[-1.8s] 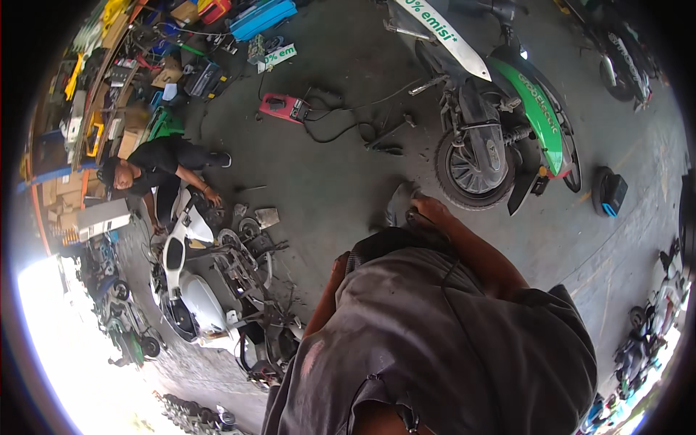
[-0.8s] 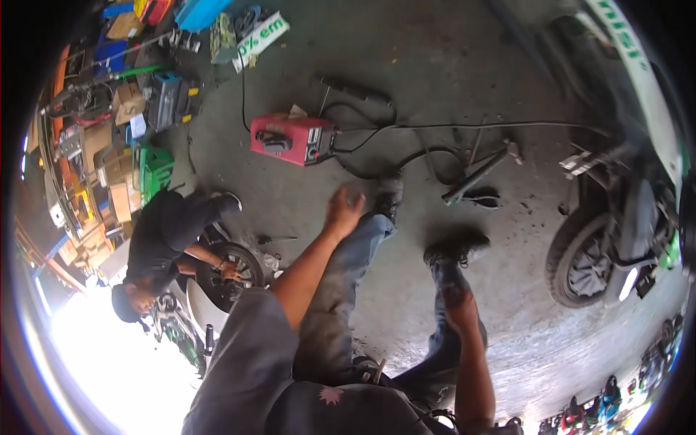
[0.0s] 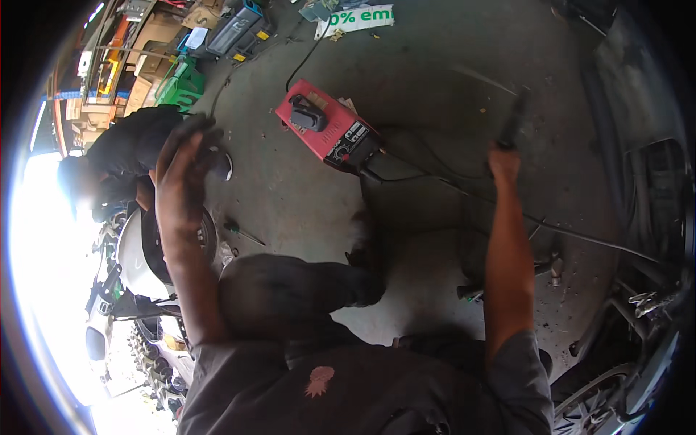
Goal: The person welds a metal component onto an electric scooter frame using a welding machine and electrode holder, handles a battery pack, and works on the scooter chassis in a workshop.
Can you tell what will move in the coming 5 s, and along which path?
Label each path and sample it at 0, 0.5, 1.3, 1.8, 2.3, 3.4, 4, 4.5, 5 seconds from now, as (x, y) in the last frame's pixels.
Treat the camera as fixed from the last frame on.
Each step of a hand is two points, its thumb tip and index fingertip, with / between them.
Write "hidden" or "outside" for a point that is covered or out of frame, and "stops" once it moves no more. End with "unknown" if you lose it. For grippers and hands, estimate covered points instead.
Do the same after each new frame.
black electrode holder with welding rod: (511, 123) (523, 192) (524, 171) (520, 166) (519, 167) hidden hidden hidden hidden
red portable welding machine: (326, 127) (326, 127) (327, 124) (330, 125) (330, 124) (322, 115) (334, 120) (348, 126) (382, 129)
left hand: (191, 136)/(203, 118) (284, 99)/(281, 106) (321, 110)/(310, 92) (337, 124)/(330, 104) (320, 131)/(315, 115) (304, 110)/(306, 92) (339, 102)/(338, 75) (341, 89)/(334, 74) unknown
right hand: (490, 143)/(503, 148) (496, 193)/(501, 186) (514, 160)/(516, 168) (509, 153)/(503, 159) (499, 150)/(504, 156) (643, 369)/(652, 361) unknown

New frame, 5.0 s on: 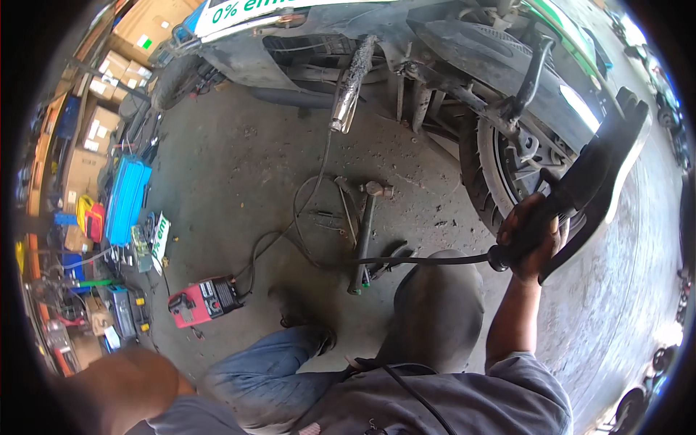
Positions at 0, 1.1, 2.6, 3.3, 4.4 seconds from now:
black electrode holder with welding rod: (582, 187) (572, 243) (476, 161) (477, 171) (460, 164)
left hand: (93, 268)/(74, 231) (298, 184)/(293, 164) (347, 283)/(350, 256) (347, 282)/(352, 254) (342, 300)/(349, 276)
right hand: (555, 218)/(536, 189) (556, 248)/(550, 226) (444, 183)/(477, 156) (441, 185)/(471, 162) (437, 184)/(464, 160)

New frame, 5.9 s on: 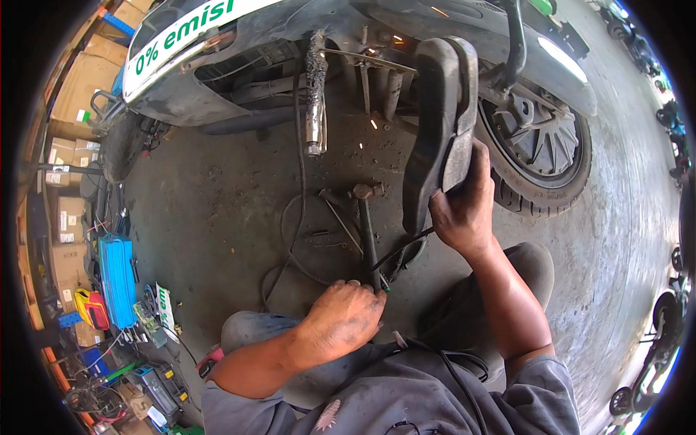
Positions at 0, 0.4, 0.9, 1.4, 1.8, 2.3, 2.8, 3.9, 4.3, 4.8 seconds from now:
black electrode holder with welding rod: (440, 130) (453, 136) (464, 134) (478, 169) (467, 159) (472, 168) (473, 170) (472, 160) (477, 170) (478, 182)
right hand: (430, 186)/(458, 135) (442, 188)/(466, 139) (450, 183)/(469, 138) (450, 218)/(470, 171) (449, 214)/(467, 163) (444, 216)/(467, 174) (444, 214)/(466, 176) (444, 198)/(469, 161) (442, 212)/(468, 174) (445, 222)/(472, 184)

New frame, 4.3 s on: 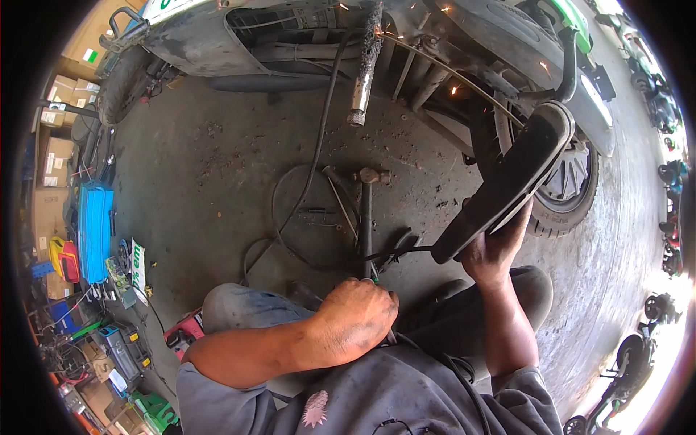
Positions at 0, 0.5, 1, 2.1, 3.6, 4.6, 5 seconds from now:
black electrode holder with welding rod: (508, 179) (507, 191) (513, 193) (508, 179) (508, 186) (503, 176) (488, 166)
left hand: (378, 323)/(380, 301) (379, 325)/(382, 302) (378, 325)/(378, 307) (380, 329)/(383, 309) (381, 329)/(378, 318) stops
right hand: (467, 212)/(497, 182) (468, 223)/(499, 191) (489, 203)/(498, 186) (478, 204)/(505, 172) (469, 221)/(506, 188) (472, 211)/(504, 177) (456, 202)/(500, 169)

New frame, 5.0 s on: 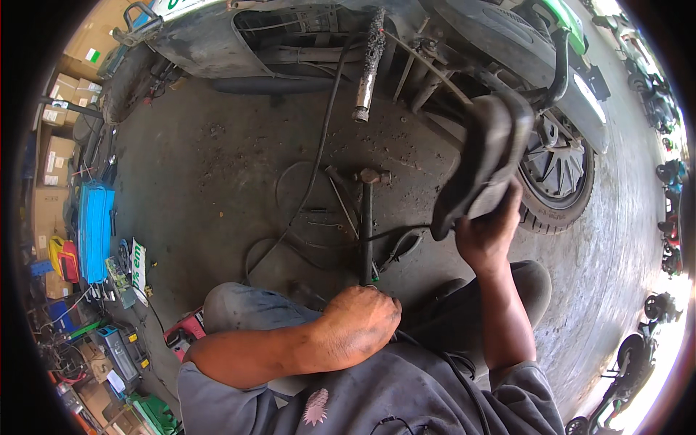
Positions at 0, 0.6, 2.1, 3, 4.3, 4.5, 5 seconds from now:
black electrode holder with welding rod: (485, 161) (496, 171) (505, 166) (493, 162) (523, 208) (525, 219) (509, 234)
left hand: (382, 325)/(384, 309) (383, 326)/(383, 311) (380, 325)/(381, 308) (380, 329)/(383, 309) (392, 347)/(388, 336) stops
right hand: (455, 196)/(497, 163) (464, 209)/(501, 174) (474, 202)/(496, 169) (473, 211)/(504, 166) (515, 242)/(528, 207) (513, 252)/(531, 216) (498, 266)/(527, 227)

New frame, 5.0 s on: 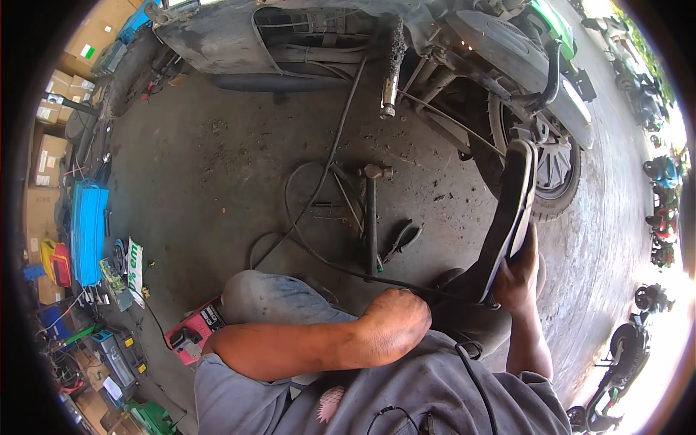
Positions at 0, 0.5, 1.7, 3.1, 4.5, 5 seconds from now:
black electrode holder with welding rod: (509, 217) (503, 162) (500, 175) (499, 176) (462, 182) (462, 181)
left hand: (411, 329)/(406, 318) (411, 330)/(409, 315) (410, 333)/(408, 319) (410, 331)/(407, 320) (448, 214)/(442, 186) (448, 213)/(441, 183)
right hand: (501, 247)/(524, 211) (497, 198)/(511, 166) (492, 212)/(513, 174) (493, 213)/(512, 182) (448, 215)/(474, 187) (448, 214)/(474, 186)

